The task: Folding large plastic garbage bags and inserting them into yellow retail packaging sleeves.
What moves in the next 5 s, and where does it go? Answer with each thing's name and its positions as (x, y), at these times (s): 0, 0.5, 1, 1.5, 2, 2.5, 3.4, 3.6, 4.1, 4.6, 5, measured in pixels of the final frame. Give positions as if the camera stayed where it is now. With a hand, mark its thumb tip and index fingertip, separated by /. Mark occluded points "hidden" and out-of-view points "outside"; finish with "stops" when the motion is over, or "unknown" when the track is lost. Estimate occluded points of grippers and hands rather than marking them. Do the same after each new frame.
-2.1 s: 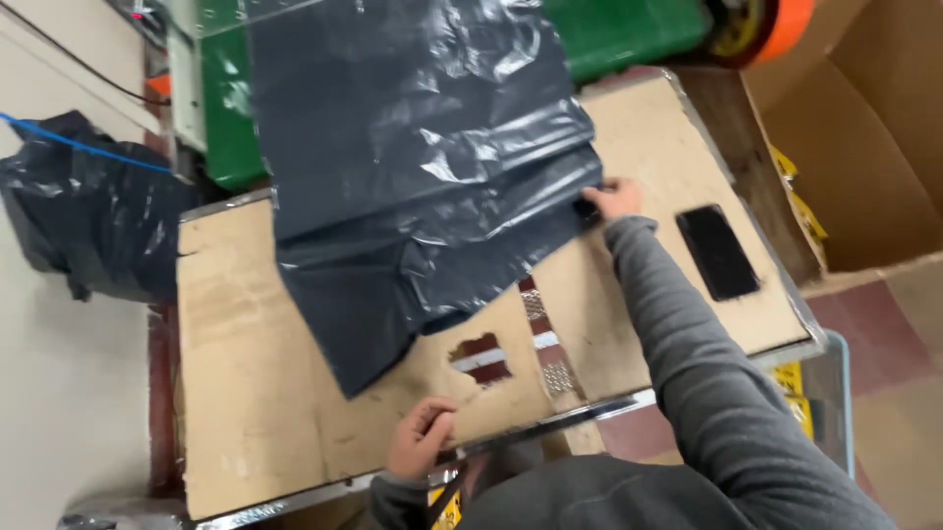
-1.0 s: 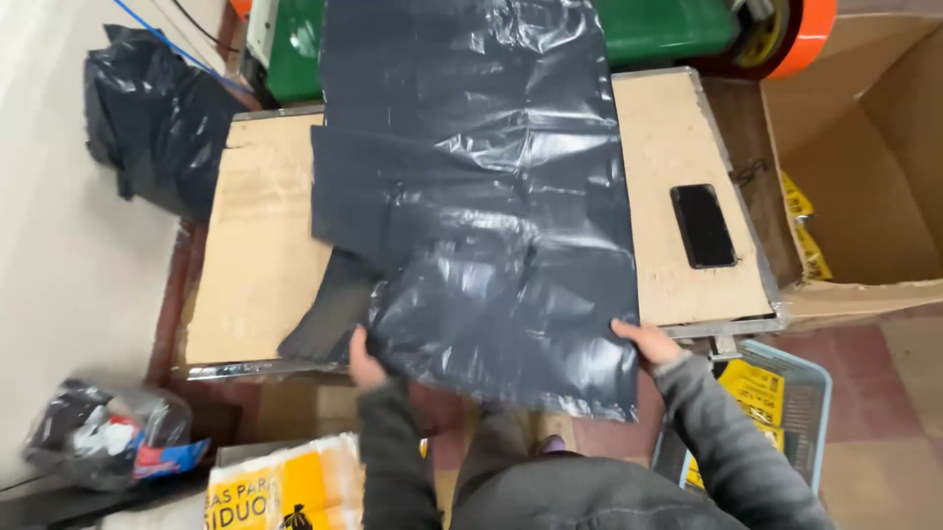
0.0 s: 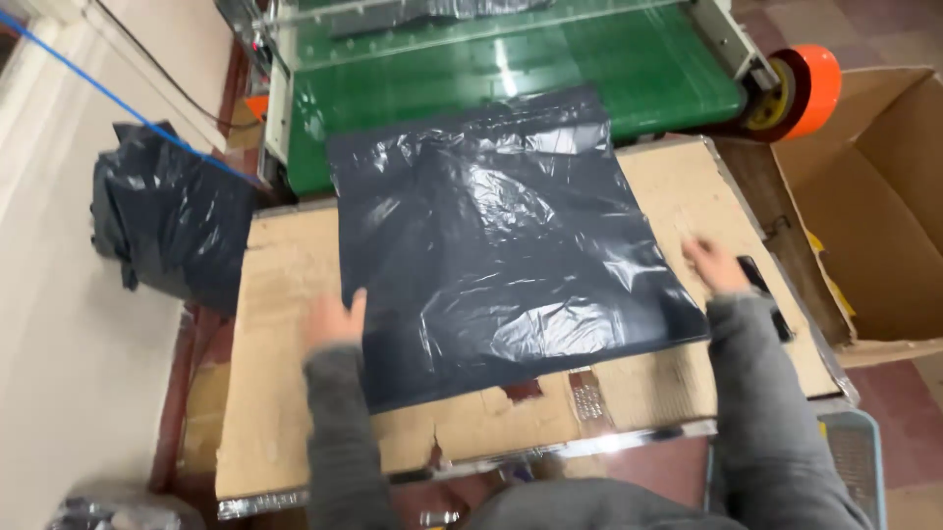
black plastic garbage bag: (501, 250) (497, 256) (505, 248) (537, 251) (555, 309) (531, 276) (540, 290) (549, 294) (580, 335) (595, 295) (586, 292)
left hand: (365, 296)/(336, 302) (352, 391)/(340, 397) (478, 236)/(466, 205) (470, 201)/(475, 194) (350, 274)/(346, 274) (374, 224)/(365, 215) (465, 354)/(427, 312) (444, 383)/(433, 346) (513, 313)/(517, 332) (510, 309)/(494, 314) (555, 251)/(541, 245)
right hand: (684, 244)/(683, 246) (692, 320)/(708, 322) (621, 183)/(641, 159) unknown

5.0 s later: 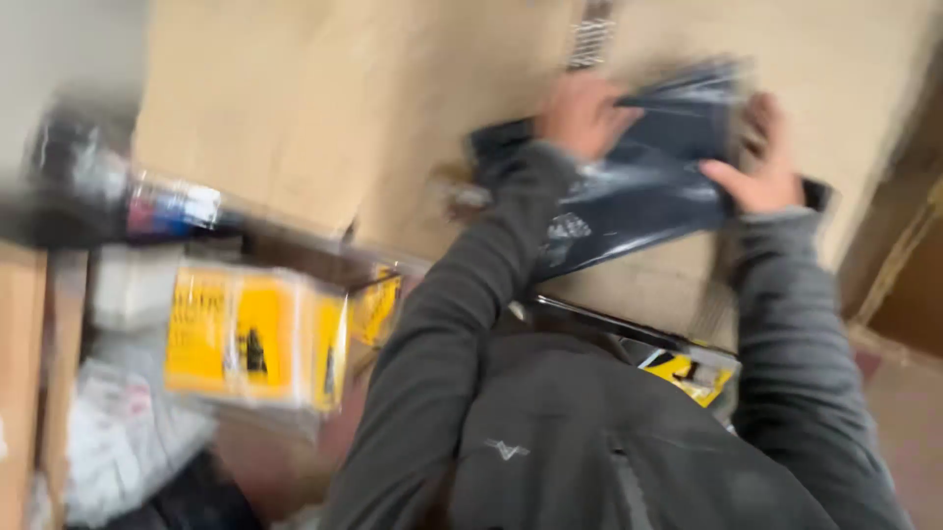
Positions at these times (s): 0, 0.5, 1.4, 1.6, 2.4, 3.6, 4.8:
black plastic garbage bag: (634, 177) (597, 121) (390, 297) (371, 320) (549, 95) (684, 94) (583, 111)
yellow printed packaging sleeve: (250, 336) (240, 357) (234, 353) (210, 362) (412, 111) outside outside
left hand: (622, 113)/(607, 96) (333, 334)/(330, 330) (284, 346)/(286, 340) (274, 359)/(277, 354) (458, 192)/(456, 176) (542, 15)/outside (484, 108)/(496, 68)
right hand: (708, 159)/(759, 107) (671, 90)/(665, 86) (414, 255)/(401, 243) (389, 277)/(378, 269) (540, 142)/(531, 127) (781, 106)/(769, 95) (671, 59)/(673, 58)

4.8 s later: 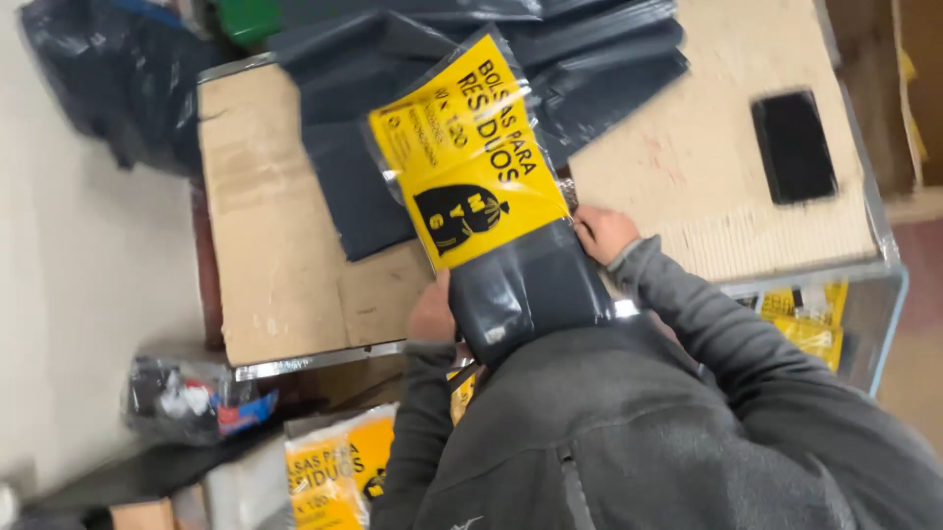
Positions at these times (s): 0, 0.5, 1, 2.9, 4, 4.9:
black plastic garbage bag: (523, 280) (694, 338) outside hidden hidden hidden
yellow printed packaging sleeve: (464, 155) (700, 284) outside hidden hidden hidden
black plastic garbage bag: (567, 74) (567, 74) (567, 74) (569, 265) (555, 130) (558, 210)
left hand: (445, 297)/(444, 267) (453, 307)/(467, 296) unknown
right hand: (576, 225)/(578, 222) (700, 396)/(742, 299) outside outside (790, 255)/(798, 249) (752, 28)/(806, 6)

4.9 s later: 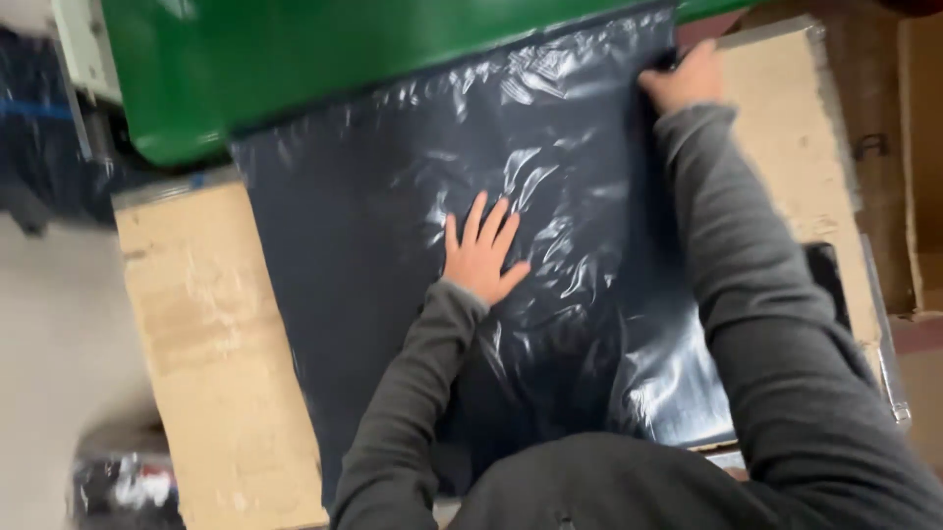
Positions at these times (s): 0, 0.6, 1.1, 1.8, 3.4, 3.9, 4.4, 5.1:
black plastic garbage bag: (486, 250) (487, 343) (491, 353) (507, 406) (607, 378) (542, 390) (490, 400) outside
left hand: (523, 271)/(507, 219) (235, 290)/(274, 276) (266, 268)/(252, 258) (486, 367)/(472, 335) (539, 324)/(525, 305) (476, 460)/(474, 445) outside outside
right hand: (642, 79)/(690, 56) (681, 240)/(669, 229) (679, 181)/(680, 168) (529, 365)/(534, 325) (701, 368)/(713, 333) unknown

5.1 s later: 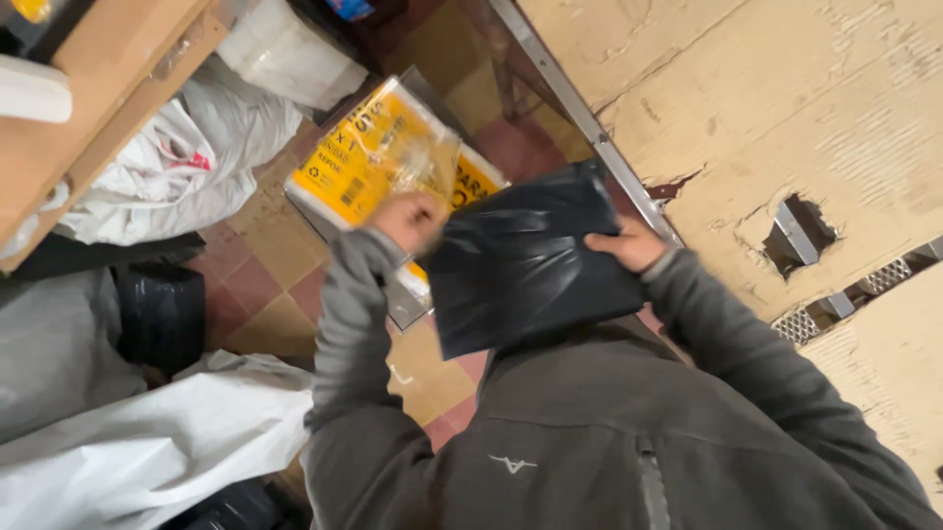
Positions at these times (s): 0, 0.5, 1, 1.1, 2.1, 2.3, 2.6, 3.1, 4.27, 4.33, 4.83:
black plastic garbage bag: (533, 262) (677, 185) outside outside (930, 257) outside (923, 245) (941, 237) (790, 239) (783, 243) outside
yellow printed packaging sleeve: (386, 159) (686, 107) outside outside (849, 17) (812, 18) (841, 12) (828, 38) (936, 86) (926, 106) outside
left hand: (438, 224)/(435, 224) (626, 281)/(660, 227) (913, 206)/outside outside (835, 114)/(801, 120) (797, 112)/(779, 115) (812, 131)/(806, 111) (758, 210)/(762, 193) (700, 194)/(699, 192) (689, 209)/(687, 209) unknown
right hand: (588, 239)/(579, 226) (686, 203)/(677, 188) outside outside outside outside outside outside (896, 240)/(895, 239) (880, 260)/(878, 260) outside

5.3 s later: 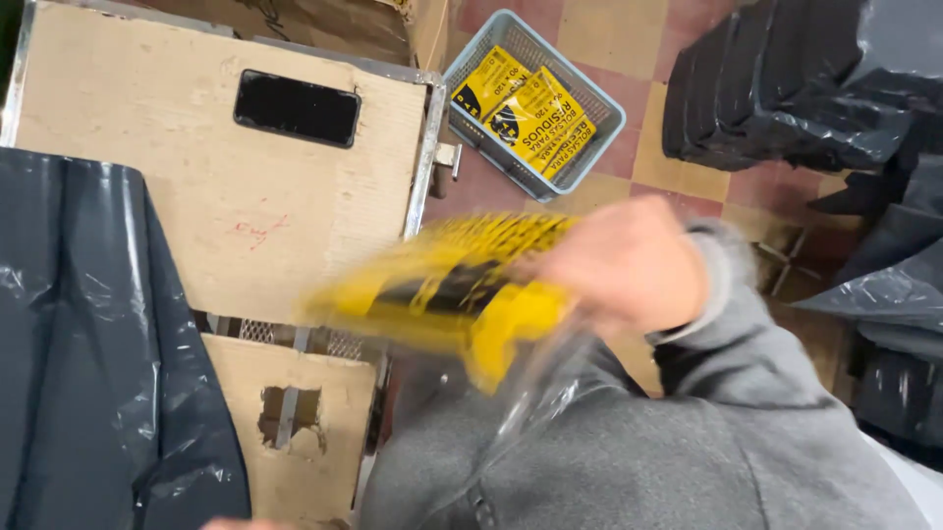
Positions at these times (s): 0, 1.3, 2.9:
black plastic garbage bag: (103, 353) (103, 353) (84, 274)
left hand: (248, 522)/(247, 516) (284, 511)/(286, 505) outside
right hand: (563, 329)/(524, 268) (188, 224)/(162, 183) (142, 189)/(119, 145)

